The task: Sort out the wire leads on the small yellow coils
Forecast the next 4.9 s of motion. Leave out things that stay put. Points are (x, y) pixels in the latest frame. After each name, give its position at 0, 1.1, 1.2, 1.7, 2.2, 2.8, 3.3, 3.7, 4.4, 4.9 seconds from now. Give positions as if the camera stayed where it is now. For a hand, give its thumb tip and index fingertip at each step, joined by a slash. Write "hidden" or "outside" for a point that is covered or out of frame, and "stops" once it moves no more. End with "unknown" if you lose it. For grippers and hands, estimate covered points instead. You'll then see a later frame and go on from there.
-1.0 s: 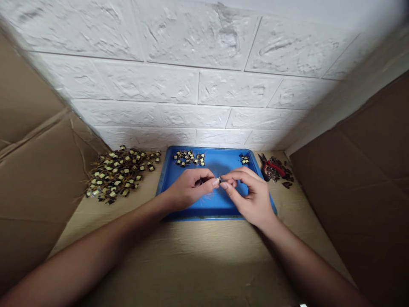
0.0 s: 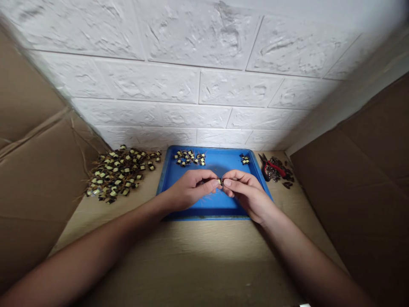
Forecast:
left hand: (219, 183)/(217, 192) (220, 184)/(218, 193) (220, 185)/(218, 193) (219, 186)/(217, 194) (218, 183)/(214, 191) (217, 183)/(209, 192) (217, 180)/(213, 189) (219, 184)/(216, 193) stops

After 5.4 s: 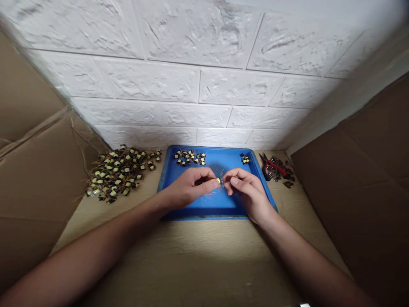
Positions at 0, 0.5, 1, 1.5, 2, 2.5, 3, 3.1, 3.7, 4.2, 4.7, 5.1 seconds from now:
left hand: (220, 183)/(215, 189) (220, 181)/(216, 187) (217, 181)/(215, 187) (219, 180)/(224, 172) (218, 181)/(221, 177) (215, 184)/(217, 181) (213, 185)/(217, 182) (213, 184)/(216, 182) (216, 186)/(218, 184) (219, 182)/(220, 180) (218, 183)/(221, 181) (218, 179)/(223, 177)
right hand: (231, 180)/(226, 181) (226, 186)/(223, 185) (223, 190)/(218, 189) (227, 186)/(223, 183) (227, 185)/(224, 183) (224, 189)/(221, 187) (223, 190)/(219, 188) (222, 191)/(218, 190) (225, 191)/(223, 191) (228, 186)/(227, 183) (227, 184)/(225, 187) (225, 182)/(227, 181)

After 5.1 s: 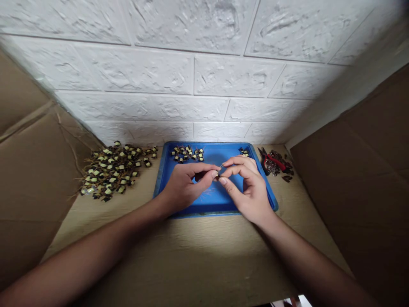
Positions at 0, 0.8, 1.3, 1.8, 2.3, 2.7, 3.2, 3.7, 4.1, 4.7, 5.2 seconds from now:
left hand: (215, 175)/(220, 172) (217, 176)/(218, 178) (217, 174)/(216, 178) (216, 173)/(212, 176) (217, 174)/(215, 179) (217, 176)/(215, 181) (217, 176)/(215, 181) (217, 176)/(215, 182) (217, 176)/(215, 182) stops
right hand: (223, 178)/(224, 177) (226, 177)/(224, 178) (223, 181)/(220, 180) (228, 180)/(223, 177) (228, 181)/(224, 179) (227, 183)/(223, 181) (227, 185)/(224, 183) (227, 184)/(223, 183) (227, 182)/(223, 181) (224, 181)/(223, 184) (224, 182)/(222, 186)

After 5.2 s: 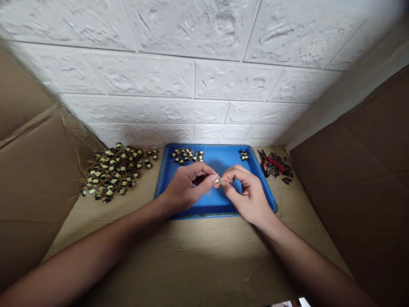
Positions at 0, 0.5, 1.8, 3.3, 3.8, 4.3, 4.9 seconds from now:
right hand: (224, 183)/(222, 188) (226, 176)/(226, 179) (223, 179)/(223, 184) (226, 177)/(224, 180) (223, 181)/(223, 186) (226, 180)/(222, 184) (225, 179)/(225, 184)

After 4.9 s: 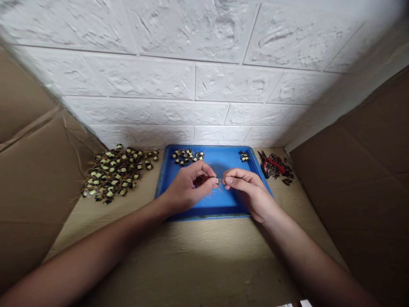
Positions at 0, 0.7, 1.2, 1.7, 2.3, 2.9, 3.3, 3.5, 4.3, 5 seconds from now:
small yellow and black coil with wire leads: (217, 181) (218, 184) (221, 187) (218, 189) (219, 184) (220, 186) (221, 186) (221, 188) (219, 182) (219, 182)
left hand: (218, 183)/(213, 180) (219, 186)/(215, 182) (220, 190)/(217, 186) (219, 191)/(215, 189) (219, 186)/(215, 184) (219, 188)/(216, 186) (219, 189)/(216, 187) (220, 191)/(217, 189) (218, 183)/(212, 182) (218, 185)/(212, 182)

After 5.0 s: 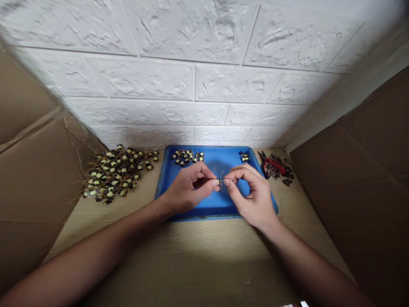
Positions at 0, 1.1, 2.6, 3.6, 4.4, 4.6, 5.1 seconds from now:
left hand: (218, 185)/(212, 182) (220, 185)/(216, 186) (222, 193)/(217, 190) (219, 183)/(219, 182) (216, 185)/(215, 186) stops
right hand: (227, 181)/(226, 185) (225, 183)/(221, 185) (223, 183)/(223, 187) (222, 185)/(222, 183) (220, 185)/(222, 186) stops

